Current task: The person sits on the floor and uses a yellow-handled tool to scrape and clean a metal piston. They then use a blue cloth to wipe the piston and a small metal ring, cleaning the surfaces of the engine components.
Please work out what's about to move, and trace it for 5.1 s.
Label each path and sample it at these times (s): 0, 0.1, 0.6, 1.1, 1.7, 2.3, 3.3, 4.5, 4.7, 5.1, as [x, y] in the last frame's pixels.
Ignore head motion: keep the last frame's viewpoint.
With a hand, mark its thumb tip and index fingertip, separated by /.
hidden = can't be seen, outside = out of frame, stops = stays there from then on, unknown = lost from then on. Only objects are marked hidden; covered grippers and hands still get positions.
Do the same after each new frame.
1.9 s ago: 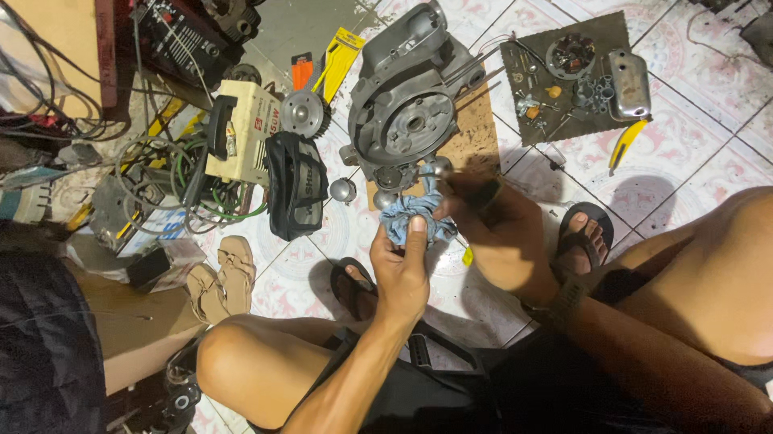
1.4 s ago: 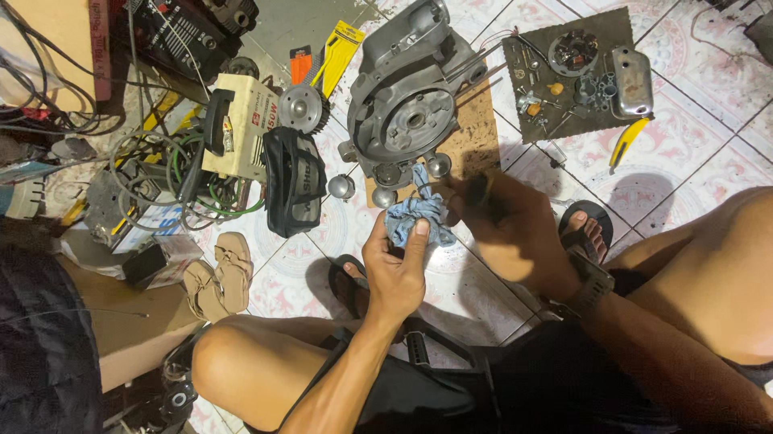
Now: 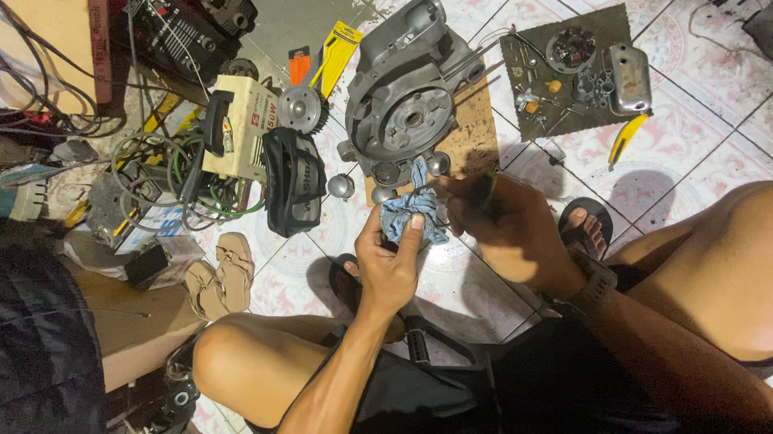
blue cloth: [412, 212] [412, 213] [427, 224] [422, 220] [430, 223] [442, 228] stops
thin metal ring: [431, 210] [432, 210] [451, 219] [453, 202] [425, 218] [408, 220] [418, 223] [421, 228] [415, 226] [421, 229]
yellow-handled wire brush: [487, 193] [484, 193] [493, 186] [513, 198] [487, 227] [503, 195] [498, 190] [475, 199] [495, 190] [476, 200]
left hand: [423, 215]/[418, 215] [425, 217]/[420, 216] [432, 228]/[423, 250] [424, 221]/[419, 235] [440, 248]/[402, 174] [423, 258]/[386, 191] [445, 248]/[407, 198] [446, 254]/[410, 199] stops
right hand: [445, 202]/[438, 200] [455, 203]/[448, 197] [469, 207]/[458, 201] [479, 180]/[465, 159] [452, 206]/[439, 197] [495, 199]/[483, 155] [467, 232]/[450, 218] [470, 256]/[443, 233] [457, 225]/[445, 211] [462, 228]/[444, 229]

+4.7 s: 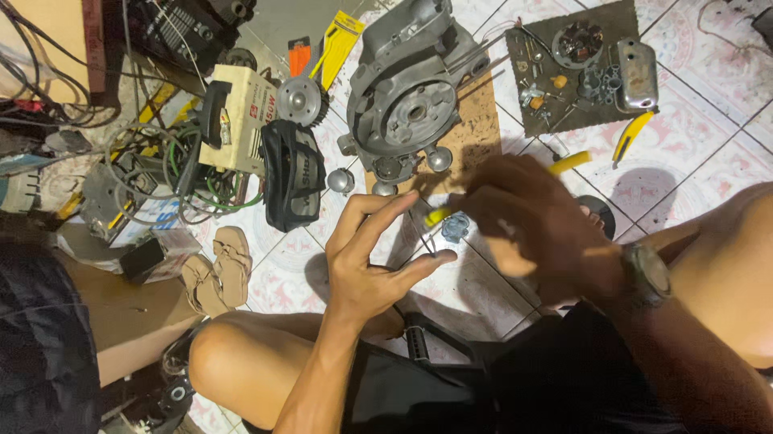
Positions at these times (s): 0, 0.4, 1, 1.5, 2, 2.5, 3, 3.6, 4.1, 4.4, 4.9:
yellow-handled wire brush: [505, 188] [486, 198] [486, 199] [497, 195] [514, 185] [494, 197] [481, 205] [484, 201] [501, 188] [497, 189] [484, 205]
left hand: [451, 254]/[412, 195] [455, 255]/[417, 196] [455, 255]/[420, 198] [451, 260]/[420, 205] [454, 261]/[426, 212] [455, 258]/[419, 200] [456, 257]/[417, 198] [455, 254]/[415, 197] [450, 252]/[407, 196] [450, 252]/[407, 198] [448, 253]/[402, 193]
right hand: [465, 224]/[453, 210] [470, 227]/[452, 229] [454, 232]/[450, 235] [481, 225]/[457, 226] [480, 215]/[460, 215] [466, 225]/[456, 229] [454, 215]/[449, 235] [463, 226]/[456, 235] [462, 208]/[452, 213] [468, 213]/[449, 212] [459, 228]/[444, 224]

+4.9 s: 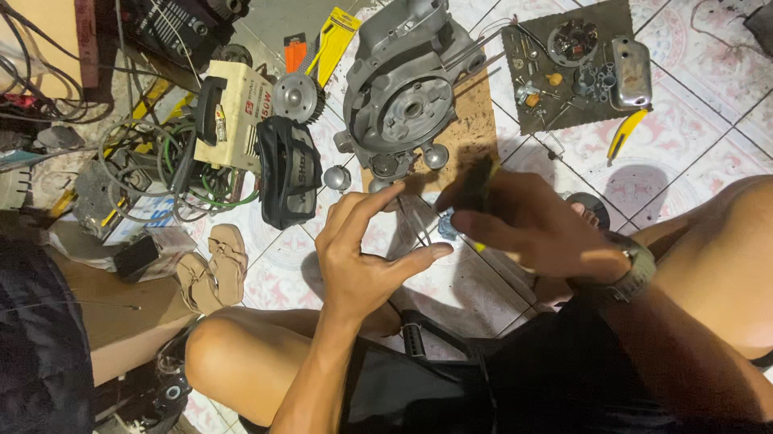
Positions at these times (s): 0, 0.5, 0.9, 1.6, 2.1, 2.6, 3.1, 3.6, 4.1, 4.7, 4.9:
thin metal ring: [414, 218] [435, 219] [424, 216] [422, 218] [414, 215] [415, 217] [433, 219] [430, 215] [427, 216] stops
yellow-handled wire brush: [482, 199] [475, 217] [481, 187] [484, 191] [507, 174] [462, 186] [470, 202] [480, 189] [484, 192] [479, 193] [489, 187]
left hand: [446, 247]/[400, 186] [465, 259]/[421, 182] [452, 244]/[413, 178] [451, 246]/[411, 186] [442, 240]/[403, 189] [446, 244]/[400, 190] [466, 255]/[420, 190] [458, 242]/[419, 177] [452, 240]/[414, 187] [449, 239]/[412, 187] [445, 241]/[410, 189]
right hand: [457, 222]/[442, 218] [441, 232]/[457, 247] [469, 212]/[465, 178] [458, 210]/[462, 230] [468, 199]/[472, 209] [459, 211]/[450, 192] [442, 228]/[442, 232] [455, 208]/[461, 184] [445, 222]/[446, 220] [449, 221]/[454, 227] [450, 215]/[454, 211]

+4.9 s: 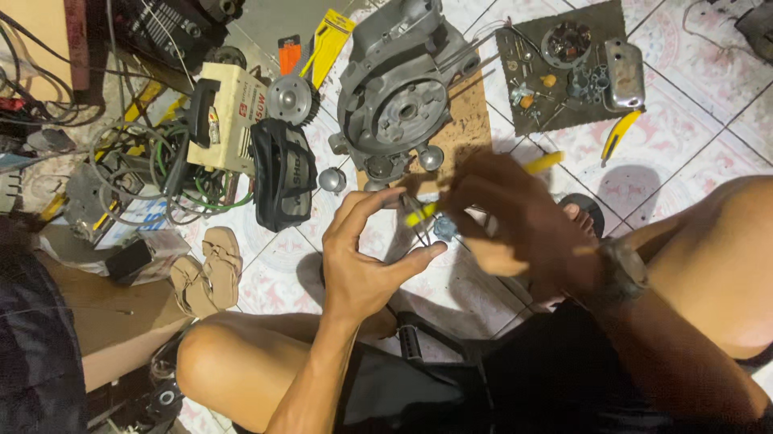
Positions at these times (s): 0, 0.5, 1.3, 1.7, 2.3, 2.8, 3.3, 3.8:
yellow-handled wire brush: [483, 189] [480, 192] [501, 178] [476, 198] [479, 190] stops
left hand: [439, 244]/[404, 192] [440, 243]/[393, 176] [444, 242]/[409, 192] [450, 246]/[414, 193] [445, 243]/[412, 194] stops
right hand: [444, 217]/[448, 214] [445, 209]/[450, 220] [454, 202]/[448, 207] [450, 214]/[448, 230] [463, 214]/[453, 227] [444, 213]/[446, 219] [447, 213]/[449, 221] [442, 215]/[442, 211]

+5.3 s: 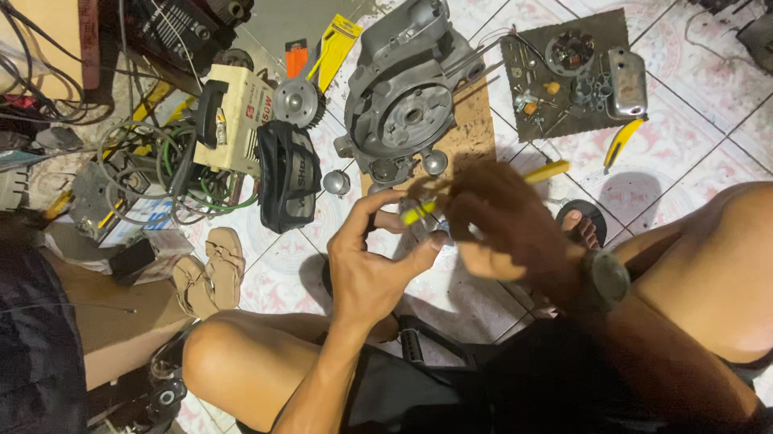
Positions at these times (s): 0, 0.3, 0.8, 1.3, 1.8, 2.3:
yellow-handled wire brush: [484, 193] [477, 196] [487, 187] [457, 183] [459, 210] [483, 197]
left hand: [435, 240]/[402, 194] [434, 237]/[402, 193] [427, 235]/[395, 193] [444, 235]/[392, 187] [417, 216]/[403, 190] [462, 253]/[414, 172]
right hand: [451, 213]/[452, 225] [447, 219]/[447, 231] [452, 214]/[453, 216] [455, 206]/[461, 189] [434, 243]/[431, 218] [448, 225]/[442, 214]

